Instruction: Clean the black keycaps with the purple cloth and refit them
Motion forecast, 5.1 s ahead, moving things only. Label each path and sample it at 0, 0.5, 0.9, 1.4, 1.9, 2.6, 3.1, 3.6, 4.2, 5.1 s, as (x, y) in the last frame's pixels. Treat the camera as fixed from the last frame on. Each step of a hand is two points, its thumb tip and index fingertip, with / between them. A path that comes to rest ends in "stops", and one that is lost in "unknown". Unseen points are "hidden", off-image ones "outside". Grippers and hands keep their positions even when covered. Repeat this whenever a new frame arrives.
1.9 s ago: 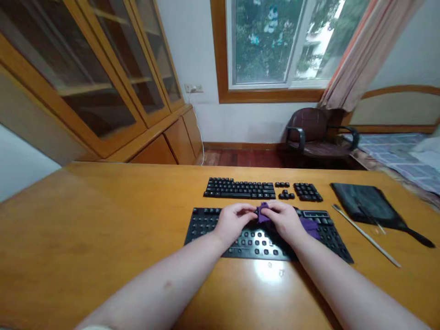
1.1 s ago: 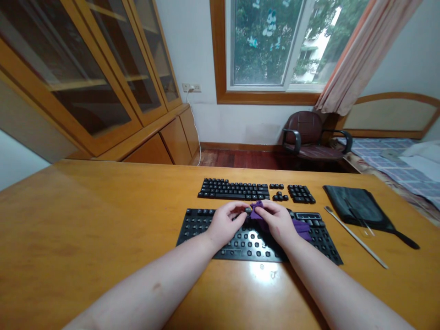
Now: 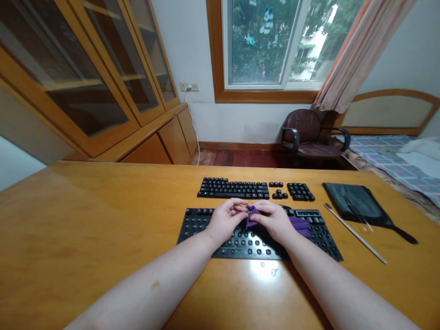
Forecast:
black keycap: (248, 212) (248, 213) (248, 211) (246, 216) (248, 212) (247, 210) (235, 212) (224, 214) stops
left hand: (247, 213)/(247, 204) (248, 215)/(248, 206) (248, 217)/(249, 206) (248, 221)/(254, 208) (248, 217)/(251, 205) (246, 212)/(246, 208) (222, 212)/(230, 212) (218, 219)/(226, 218) (220, 218)/(227, 218) (219, 215)/(225, 214)
right hand: (249, 217)/(247, 213) (250, 216)/(249, 215) (251, 213)/(249, 214) (249, 214)/(248, 216) (254, 208)/(250, 208) stops

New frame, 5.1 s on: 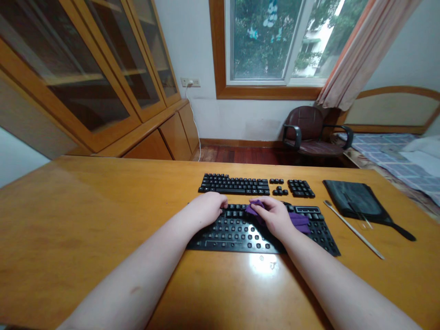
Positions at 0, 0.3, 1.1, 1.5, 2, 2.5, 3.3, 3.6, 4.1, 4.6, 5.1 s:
black keycap: (227, 176) (227, 176) (227, 176) (227, 176) (227, 176) (227, 176) (228, 173) (237, 171) (242, 185) (249, 206) (249, 205)
left hand: (219, 210)/(225, 209) (218, 212)/(225, 211) (222, 213)/(226, 213) (223, 213)/(230, 199) (222, 215)/(229, 204) (220, 183)/(221, 182) (231, 173)/(227, 173) (238, 172)/(235, 173) (250, 210)/(250, 208) (245, 207)/(248, 206) (247, 211)/(249, 204)
right hand: (252, 205)/(249, 202) (252, 206)/(249, 202) (251, 206)/(249, 203) (251, 206)/(248, 203) (250, 207)/(248, 204) (251, 207)/(248, 204) (251, 207)/(248, 205) (251, 206)/(248, 204) (256, 200)/(250, 200) (255, 205)/(247, 211) (255, 204)/(255, 203)

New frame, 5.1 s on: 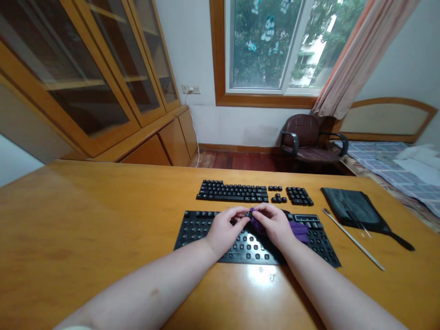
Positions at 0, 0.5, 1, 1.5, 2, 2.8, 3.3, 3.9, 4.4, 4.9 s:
right hand: (254, 212)/(254, 212) (251, 217)/(249, 213) (251, 218)/(246, 213) (251, 217)/(251, 218) (253, 213)/(249, 213) (250, 220)/(248, 217) (251, 217)/(251, 216) (252, 216)/(253, 216) (250, 221)/(252, 214) (252, 220)/(253, 211)

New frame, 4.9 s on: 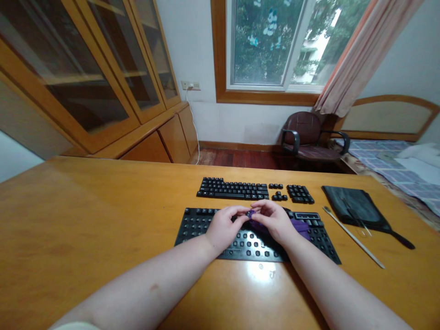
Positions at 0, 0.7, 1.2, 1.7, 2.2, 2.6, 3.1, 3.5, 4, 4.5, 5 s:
black keycap: (249, 214) (248, 216) (247, 213) (246, 211) (247, 213) (223, 200) (215, 214) stops
left hand: (247, 217)/(250, 212) (245, 214)/(248, 213) (247, 216)/(254, 209) (248, 215)/(247, 208) (250, 219)/(247, 211) (225, 204)/(230, 201) (211, 218)/(216, 215) (211, 219)/(218, 219) (209, 217)/(214, 216) stops

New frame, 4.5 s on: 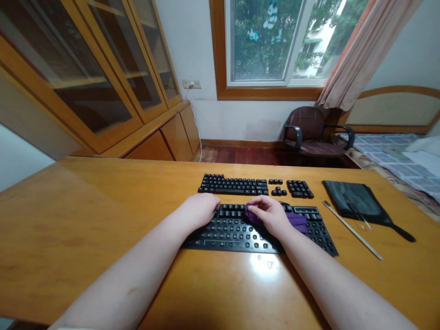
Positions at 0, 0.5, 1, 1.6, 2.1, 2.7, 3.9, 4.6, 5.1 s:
black keycap: (222, 176) (222, 176) (222, 176) (222, 176) (222, 176) (222, 176) hidden (240, 209) (233, 206)
left hand: (211, 211)/(215, 211) (211, 212)/(214, 212) (213, 215)/(216, 212) (214, 214)/(217, 213) (219, 211)/(217, 209) (208, 178)/(207, 178) (236, 193)/(234, 191) (236, 214)/(238, 210) (233, 210)/(232, 203)
right hand: (248, 208)/(249, 206) (248, 208)/(249, 206) (248, 209)/(249, 207) (248, 209)/(249, 206) (248, 209)/(248, 206) (248, 209)/(249, 206) (249, 207)/(249, 205) (245, 213)/(246, 211) (247, 216)/(243, 216)

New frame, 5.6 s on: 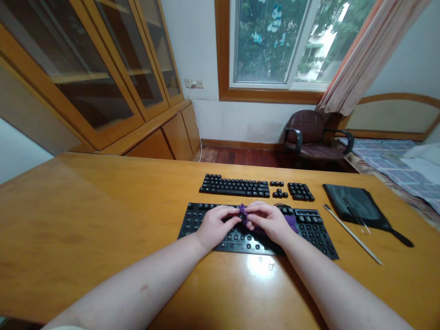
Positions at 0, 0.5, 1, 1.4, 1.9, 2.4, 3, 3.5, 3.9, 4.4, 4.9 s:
purple cloth: (289, 221) (250, 218) (248, 233) (248, 234) (247, 232) (248, 229) stops
right hand: (250, 217)/(245, 213) (247, 216)/(250, 212) (248, 218)/(244, 213) (243, 227)/(241, 213) (242, 224)/(240, 215) (246, 218)/(244, 215) stops

